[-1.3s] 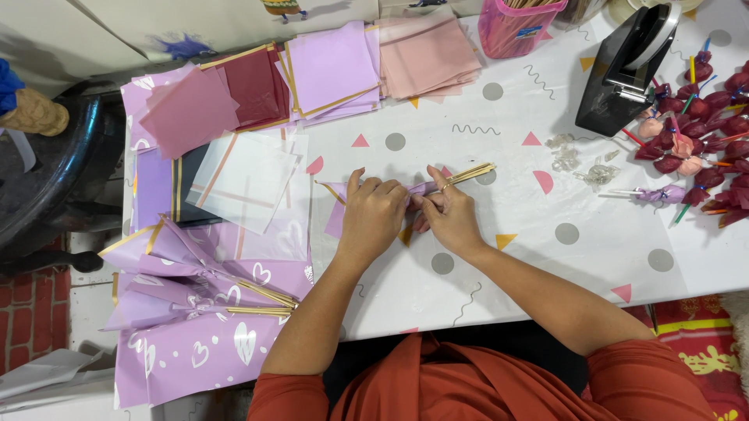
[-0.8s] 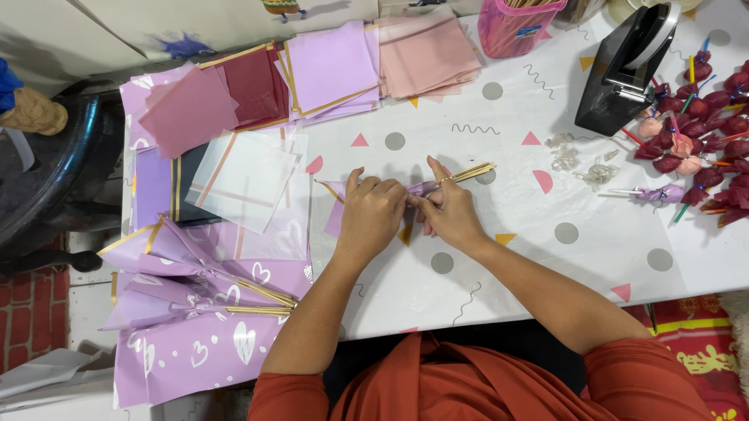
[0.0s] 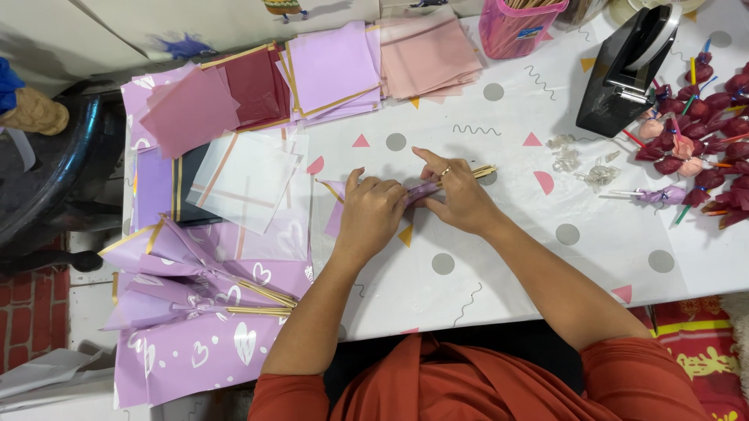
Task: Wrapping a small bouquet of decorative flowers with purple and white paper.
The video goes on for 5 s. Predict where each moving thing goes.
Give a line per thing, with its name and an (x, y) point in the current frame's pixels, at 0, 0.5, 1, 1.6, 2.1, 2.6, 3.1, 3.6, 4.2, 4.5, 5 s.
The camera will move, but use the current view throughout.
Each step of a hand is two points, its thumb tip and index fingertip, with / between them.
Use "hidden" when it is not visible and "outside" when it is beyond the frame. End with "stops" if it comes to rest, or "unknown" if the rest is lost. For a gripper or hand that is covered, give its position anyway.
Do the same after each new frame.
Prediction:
small lilac paper-wrapped flower bouquet: (400, 196) (399, 197) (399, 196) (399, 196) (399, 197) (399, 199) (398, 202) (398, 202) (395, 181) (394, 170) (393, 177)
left hand: (403, 197)/(404, 195) (401, 198)/(402, 196) (401, 199)/(405, 197) (399, 200)/(404, 197) (400, 203)/(405, 198) (401, 203)/(405, 197) (403, 206)/(400, 203) (403, 205)/(400, 204) (333, 158)/(332, 148) (396, 177)/(366, 188) (378, 170)/(366, 196)
right hand: (421, 202)/(417, 151) (413, 186)/(411, 185) (409, 175)/(409, 178) (407, 178)/(405, 180) (411, 180)/(412, 164) (408, 181)/(419, 199) (415, 195)/(429, 208) (420, 184)/(438, 206) (445, 179)/(459, 190) (442, 177)/(459, 185) (424, 186)/(465, 197)

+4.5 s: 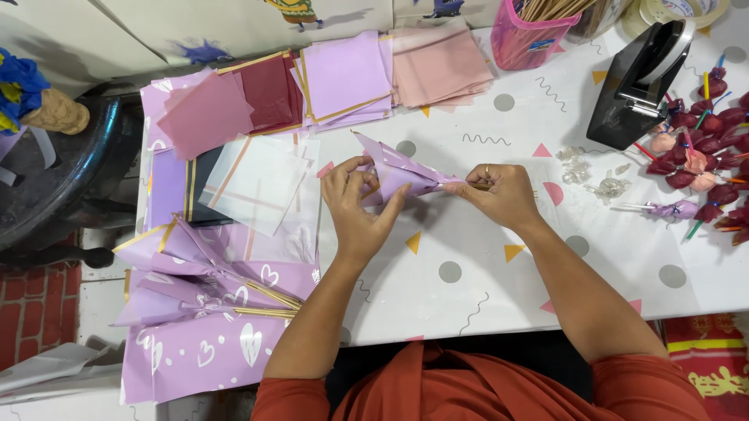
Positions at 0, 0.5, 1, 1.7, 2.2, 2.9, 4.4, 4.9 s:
small lilac paper-wrapped flower bouquet: (404, 178) (403, 184) (415, 179) (409, 176) (372, 195) (341, 226) (341, 259) (353, 259)
left hand: (406, 185)/(377, 194) (389, 177)/(377, 203) (337, 176)/(341, 172) (299, 183)/(314, 171) (232, 229)/(260, 195) (254, 256)/(300, 235) (330, 305)/(315, 250) (288, 280)/(263, 227)
right hand: (451, 186)/(468, 194) (434, 194)/(474, 206) (460, 180)/(482, 193) (457, 180)/(474, 191) (415, 210)/(424, 209) (394, 223)/(399, 223) (393, 248)/(395, 246) (389, 254)/(392, 254)

